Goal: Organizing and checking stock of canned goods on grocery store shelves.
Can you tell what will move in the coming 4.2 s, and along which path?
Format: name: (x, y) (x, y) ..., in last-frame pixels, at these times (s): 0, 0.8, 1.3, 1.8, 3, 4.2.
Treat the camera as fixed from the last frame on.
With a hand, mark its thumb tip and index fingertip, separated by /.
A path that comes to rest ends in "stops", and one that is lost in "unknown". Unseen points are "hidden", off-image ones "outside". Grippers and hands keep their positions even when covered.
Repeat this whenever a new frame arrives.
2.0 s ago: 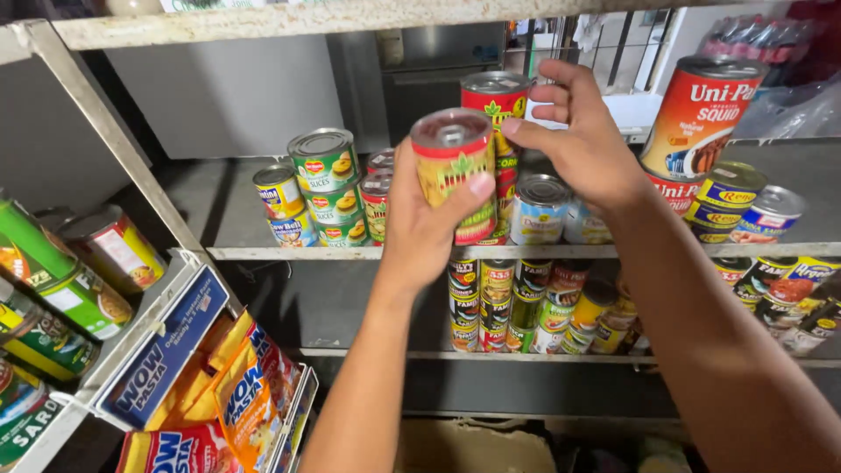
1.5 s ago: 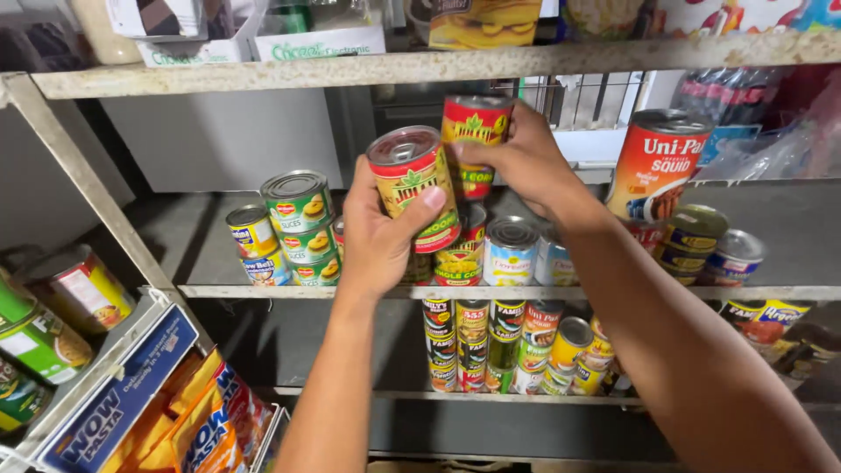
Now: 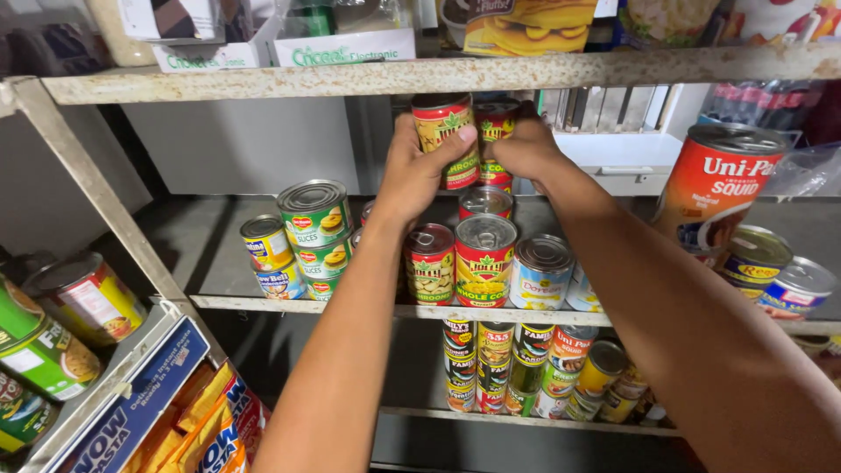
Jolly mushrooms can: (447, 141) (466, 157) (477, 160) (485, 164) (499, 145) (485, 161)
Jolly cream corn can: (495, 142) (501, 130) (489, 113) stops
left hand: (469, 130)/(452, 118) (482, 155)/(472, 129) (487, 164)/(463, 128) (459, 171)/(453, 143) (478, 143)/(479, 120) (463, 165)/(465, 150)
right hand: (487, 152)/(485, 146) (479, 166)/(478, 164) (485, 187)/(495, 130) (487, 195)/(506, 142) (496, 153)/(523, 116) (480, 171)/(494, 138)

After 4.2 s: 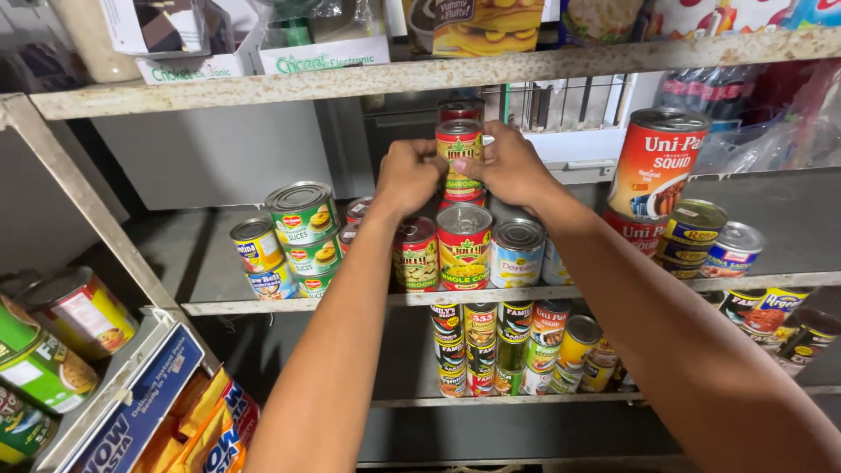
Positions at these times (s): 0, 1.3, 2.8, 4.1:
black Family's Brand sardines can: (445, 319) (445, 319) (414, 335) hidden
left hand: (440, 160)/(441, 146) (471, 334)/(476, 345) (415, 335)/(411, 323) unknown
right hand: (456, 164)/(466, 133) (633, 345)/(618, 332) (446, 375)/(448, 354) unknown

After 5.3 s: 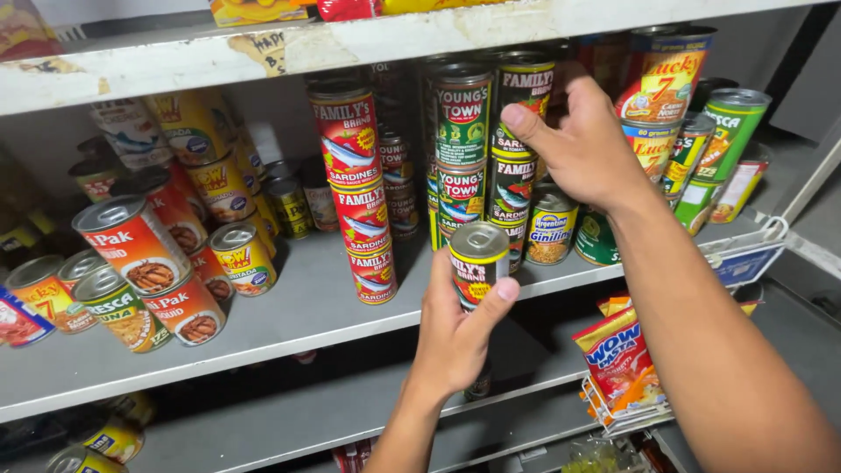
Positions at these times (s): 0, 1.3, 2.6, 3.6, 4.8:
black Family's Brand sardines can: (478, 265) (509, 279) (500, 274) (494, 272) (517, 357)
black Family's Brand sardines can: (522, 105) (527, 114) (526, 111) (520, 129) (520, 129)
left hand: (511, 282)/(486, 254) (542, 292)/(508, 259) (531, 289)/(502, 253) (526, 289)/(499, 255) (494, 392)/(461, 344)
right hand: (509, 111)/(522, 74) (514, 149)/(534, 105) (515, 152)/(526, 117) (547, 154)/(543, 158) (521, 374)/(516, 333)

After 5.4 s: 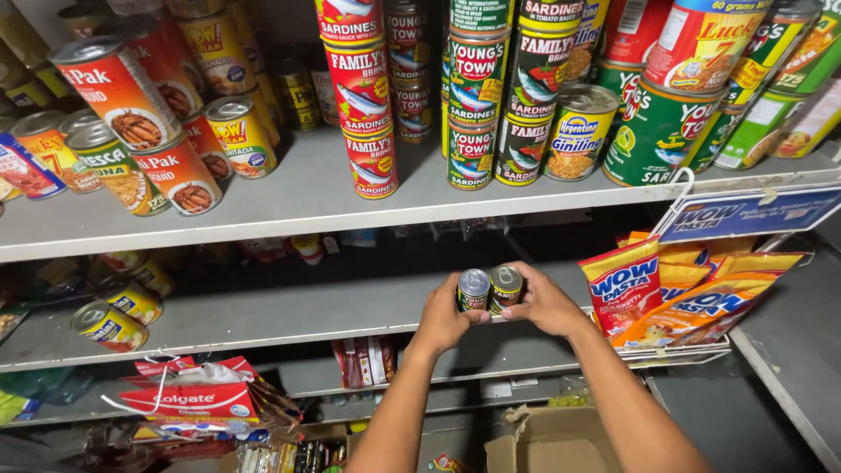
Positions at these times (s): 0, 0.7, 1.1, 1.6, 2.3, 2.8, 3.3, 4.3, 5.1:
yellow Wow Ulam can: hidden hidden hidden outside outside outside outside outside (650, 450)
left hand: (489, 315)/(471, 281) (484, 318)/(470, 285) (481, 323)/(468, 282) (578, 394)/(568, 389) outside outside outside outside (647, 418)/(690, 417)
right hand: (503, 316)/(496, 273) (497, 319)/(507, 270) (492, 318)/(525, 271) (626, 424)/(634, 415) outside outside outside outside outside/(804, 443)

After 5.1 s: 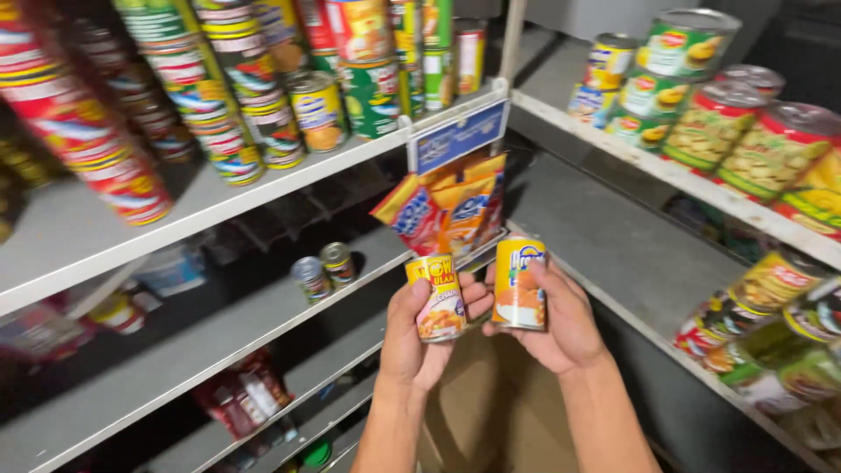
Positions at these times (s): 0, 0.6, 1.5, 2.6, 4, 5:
yellow Wow Ulam can: (436, 298) (205, 376) outside outside outside outside
yellow Argentina tocino can: (520, 284) (324, 343) (123, 310) (3, 205) (15, 214) (32, 219)
left hand: (423, 276)/(456, 266) (203, 388)/(218, 320) outside outside outside outside
right hand: (541, 265)/(509, 246) (344, 292)/(275, 295) (89, 284)/(57, 290) outside outside outside

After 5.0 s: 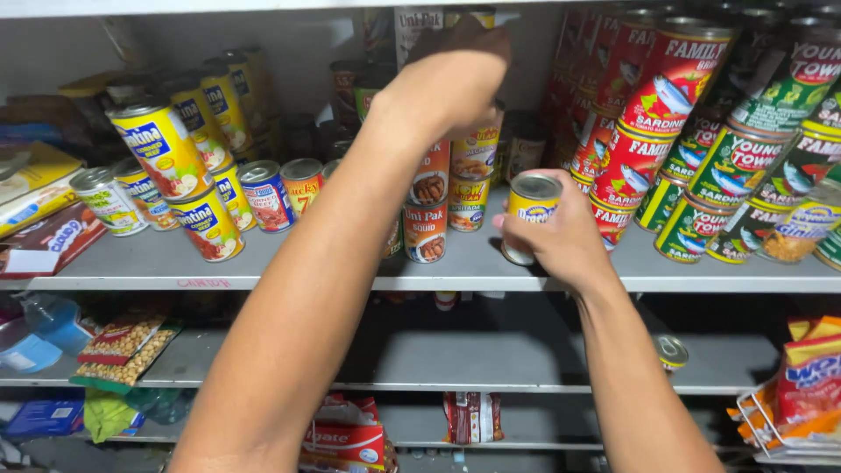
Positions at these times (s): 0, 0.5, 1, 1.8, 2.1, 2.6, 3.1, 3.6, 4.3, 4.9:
yellow Argentina tocino can: (530, 217) (551, 219) (454, 287) (202, 283) (185, 301) (84, 281) outside (51, 92) (125, 99) (141, 99)
left hand: (492, 118)/(495, 57) (500, 163)/(472, 191) (487, 343)/(413, 268) (192, 312)/(200, 261) (161, 327)/(186, 279) (81, 317)/(78, 268) outside (43, 106)/(64, 85) (117, 111)/(119, 58) (115, 108)/(133, 62)
right hand: (495, 223)/(522, 185) (619, 165)/(533, 170) (571, 213)/(459, 209) (219, 273)/(232, 224) (202, 295)/(227, 244) (97, 299)/(114, 232) outside (19, 106)/outside (113, 96)/(104, 38) (124, 95)/(123, 47)

